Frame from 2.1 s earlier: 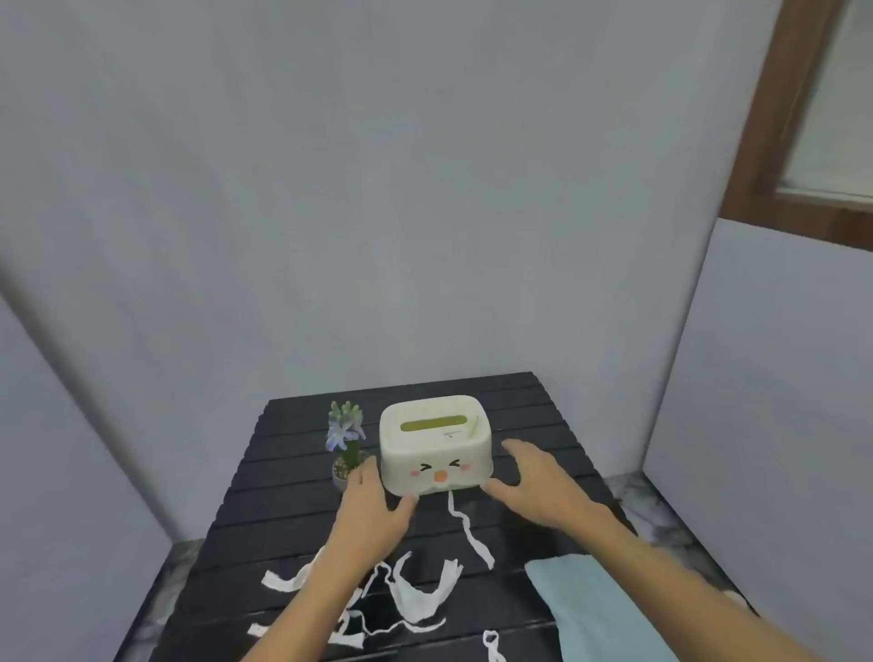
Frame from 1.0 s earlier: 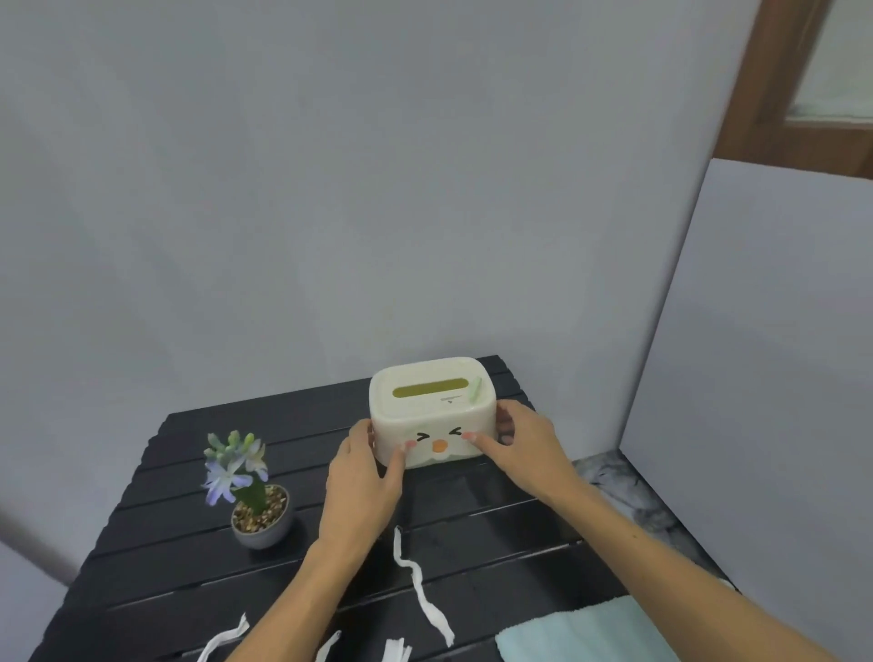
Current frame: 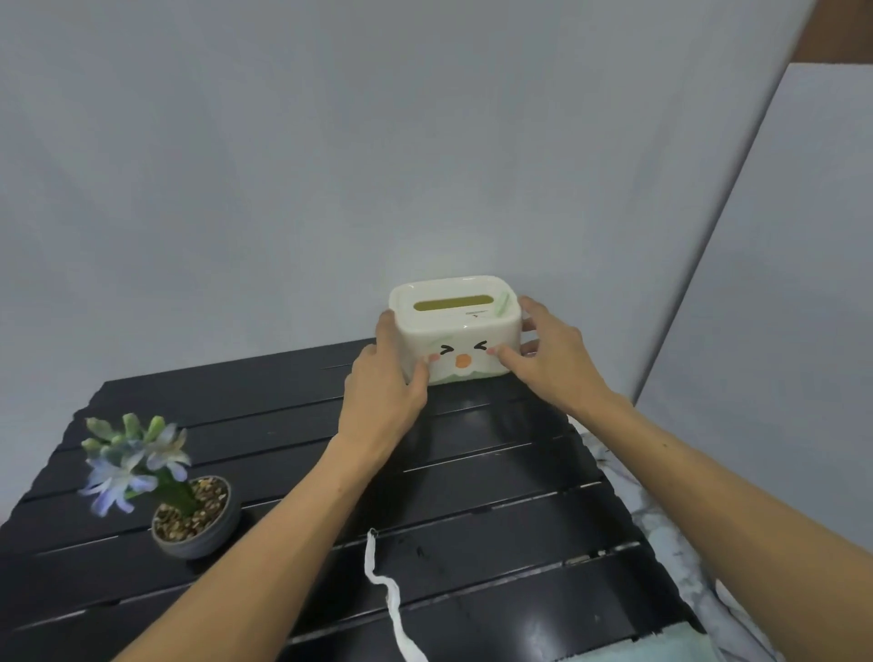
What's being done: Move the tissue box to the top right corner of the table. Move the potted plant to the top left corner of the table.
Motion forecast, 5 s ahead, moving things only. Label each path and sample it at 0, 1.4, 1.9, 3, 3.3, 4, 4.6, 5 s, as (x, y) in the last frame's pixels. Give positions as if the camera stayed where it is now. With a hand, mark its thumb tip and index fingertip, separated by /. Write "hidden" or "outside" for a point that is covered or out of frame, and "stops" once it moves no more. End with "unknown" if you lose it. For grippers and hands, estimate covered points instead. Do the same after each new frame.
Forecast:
small potted plant with blue flowers: (166, 491) (166, 491) (166, 491) (280, 422) (329, 379) (359, 340) stops
left hand: (431, 354)/(398, 313) (351, 519)/(307, 437) (172, 641)/(142, 558) (318, 465)/(283, 424) (360, 427)/(325, 382) (385, 387)/(357, 355) (387, 384)/(361, 354) (389, 391)/(355, 348)
right hand: (493, 349)/(508, 302) (437, 468)/(458, 386) (327, 562)/(352, 471) (376, 498)/(394, 426) (378, 498)/(399, 418) stops

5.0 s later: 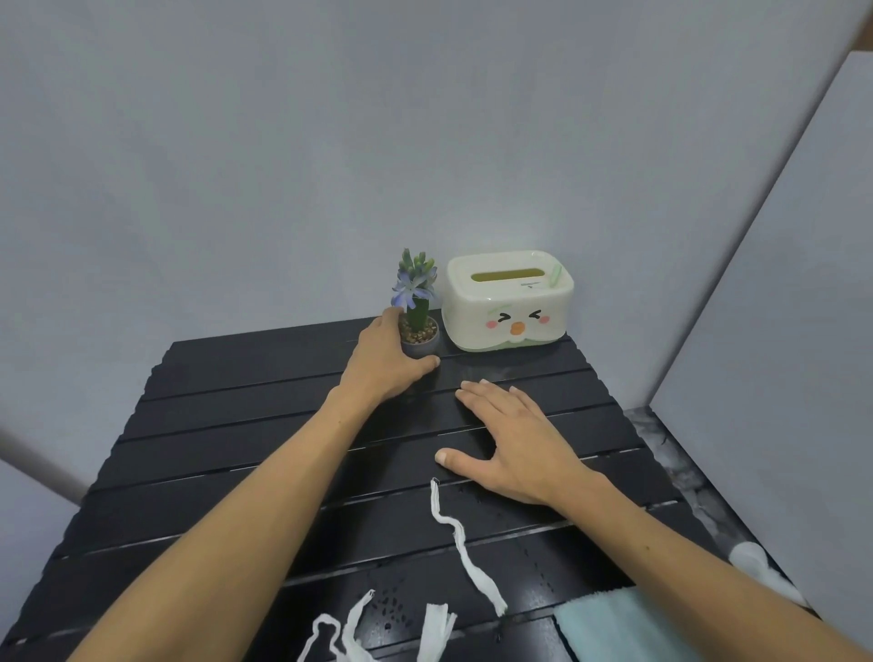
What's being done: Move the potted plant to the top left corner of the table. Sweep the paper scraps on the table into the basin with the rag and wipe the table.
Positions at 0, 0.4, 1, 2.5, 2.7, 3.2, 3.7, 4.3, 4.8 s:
light blue rag: (621, 628) (621, 628) (621, 628) (653, 605) (630, 595) (563, 604) outside (601, 577) (585, 507)
wide U-shaped white paper scrap: (416, 642) (416, 642) (416, 642) (416, 642) (416, 642) (416, 642) outside outside outside
left hand: (442, 359)/(407, 319) (410, 380)/(368, 329) (284, 636)/(254, 547) outside outside outside outside outside outside
right hand: (442, 449)/(456, 386) (444, 441)/(464, 381) (523, 591)/(545, 477) outside/(689, 639) outside/(638, 625) outside outside outside (557, 577)/(565, 520)

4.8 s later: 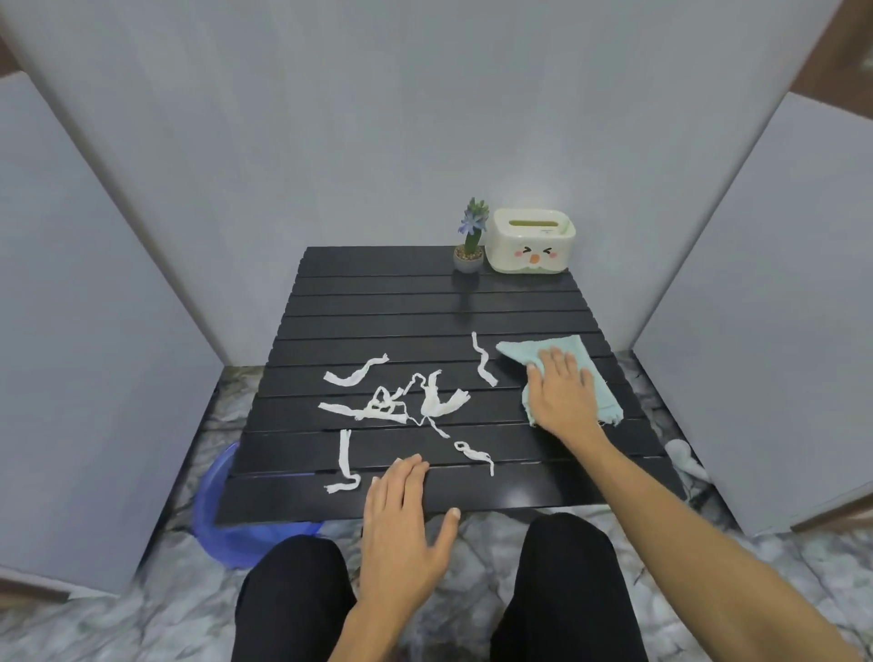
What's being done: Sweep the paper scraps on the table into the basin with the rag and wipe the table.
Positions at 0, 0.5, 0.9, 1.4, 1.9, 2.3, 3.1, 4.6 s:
light blue rag: (562, 378) (474, 356) (461, 397) (397, 428) (417, 368) (493, 438) (532, 445) (439, 369)
wide U-shaped white paper scrap: (442, 400) (442, 400) (425, 420) (409, 425) (392, 431) stops
tangled white paper strip: (375, 407) (375, 407) (375, 407) (325, 409) (333, 415) stops
small looped white paper scrap: (475, 455) (475, 455) (475, 457) (420, 503) (408, 496) stops
left hand: (456, 511)/(430, 466) (456, 510)/(430, 464) (456, 506)/(425, 462) (321, 475)/(302, 447) (293, 446)/(283, 435) (292, 446)/(284, 435) (278, 441)/(275, 430) (274, 439)/(257, 419)
right hand: (535, 367)/(545, 353) (453, 354)/(447, 344) (444, 394)/(432, 379) (365, 430)/(364, 407) (433, 349)/(426, 333) (455, 455)/(464, 440) (494, 448)/(519, 405) (436, 354)/(439, 365)

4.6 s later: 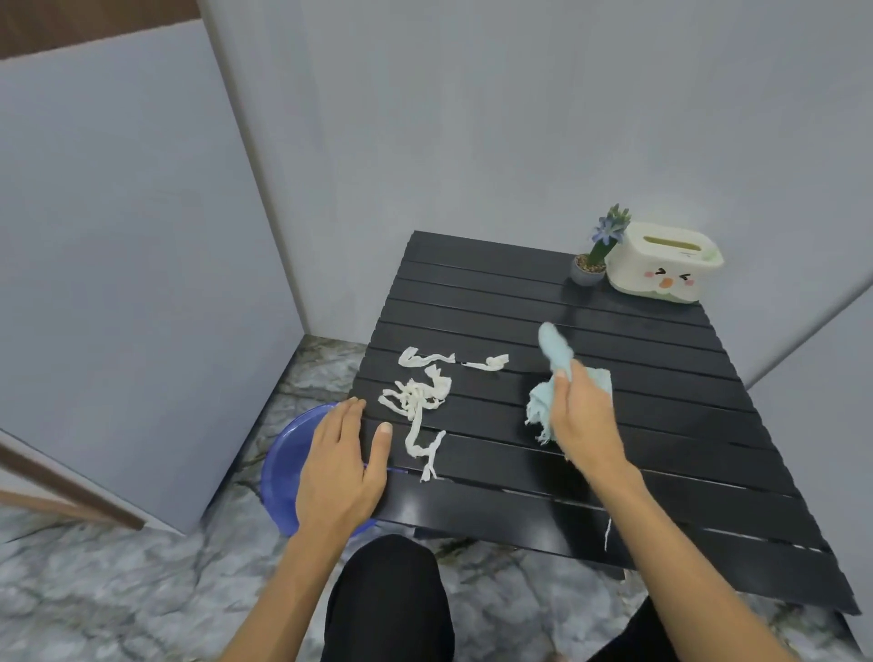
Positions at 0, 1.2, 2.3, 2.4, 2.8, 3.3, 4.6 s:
light blue rag: (566, 389) (446, 423) (384, 341) (407, 338) (404, 410) (366, 383) (378, 364)
curved white paper strip: (424, 359) (399, 361) hidden hidden hidden hidden hidden
wide U-shaped white paper scrap: (435, 389) (392, 402) hidden hidden hidden hidden hidden
L-shaped white paper strip: (415, 435) (401, 455) hidden hidden hidden hidden hidden
small looped white paper scrap: (432, 457) (399, 479) hidden hidden hidden hidden hidden
left hand: (382, 428)/(361, 401) (293, 426)/(276, 401) (279, 432)/(264, 415) (281, 432)/(267, 415) (287, 437)/(277, 423) (281, 441)/(270, 428) (262, 451)/(257, 446)
right hand: (567, 372)/(562, 383) (417, 404)/(430, 387) (399, 311)/(387, 333) (424, 309)/(413, 336) (368, 412)/(375, 396) (321, 381)/(327, 381) (368, 368)/(360, 371)

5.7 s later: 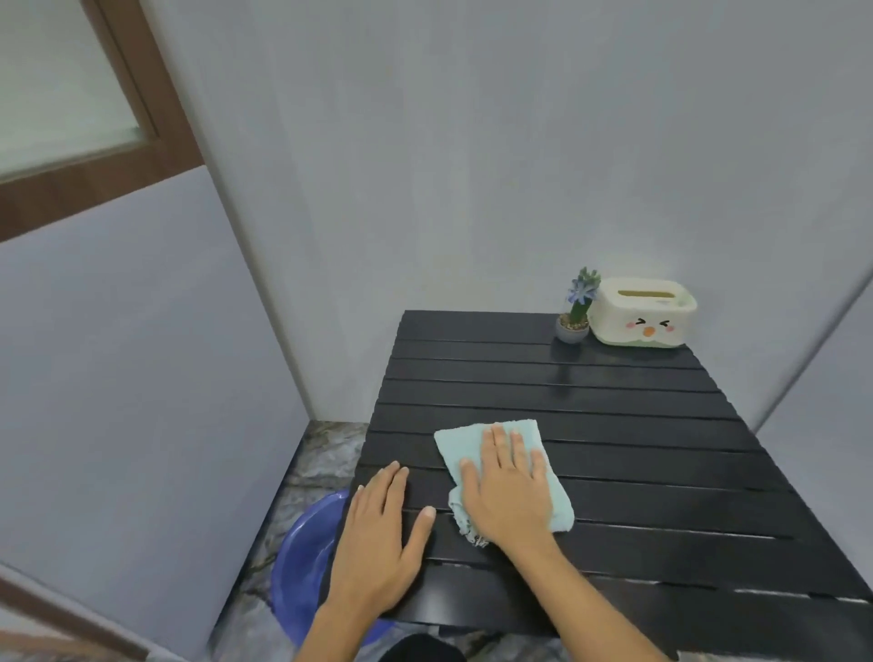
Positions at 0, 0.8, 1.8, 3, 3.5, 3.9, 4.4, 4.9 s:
light blue rag: (502, 475) (516, 498) (620, 502) (688, 527) (705, 531) (716, 555) (726, 557) (709, 560)
left hand: (426, 509)/(404, 464) (432, 509)/(408, 465) (531, 514)/(501, 461) (607, 536)/(572, 477) (629, 539)/(587, 478) (640, 541)/(597, 478) (630, 545)/(586, 478) (570, 507)/(535, 453)
right hand: (473, 458)/(491, 424) (484, 491)/(506, 444) (606, 490)/(633, 444) (696, 523)/(711, 467) (717, 535)/(725, 475) (734, 570)/(736, 500) (730, 562)/(736, 496) (681, 504)/(692, 449)

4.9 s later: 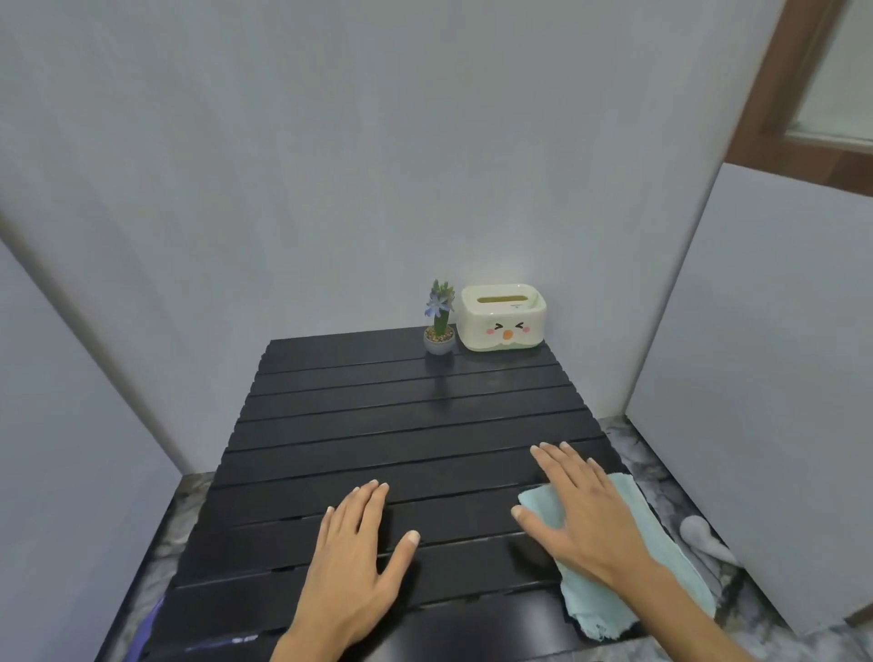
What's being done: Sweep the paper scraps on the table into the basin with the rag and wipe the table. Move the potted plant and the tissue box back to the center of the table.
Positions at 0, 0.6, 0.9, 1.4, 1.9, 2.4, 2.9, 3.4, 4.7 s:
small potted plant with blue flowers: (439, 319) (439, 319) (439, 319) (440, 319) (416, 334) (360, 374) stops
left hand: (408, 538)/(386, 481) (412, 410)/(393, 375) (430, 376)/(408, 344) (455, 349)/(430, 321) (434, 361)/(411, 341) (381, 401)/(364, 381) (373, 411)/(348, 385) (374, 406)/(347, 381) (474, 390)/(438, 353)
right hand: (519, 508)/(533, 449) (450, 392)/(464, 354) (445, 390)/(459, 360) (445, 391)/(458, 360) (445, 391)/(458, 361) (408, 421)/(422, 380) (399, 431)/(416, 391) (399, 432)/(416, 393) (497, 364)/(532, 337)

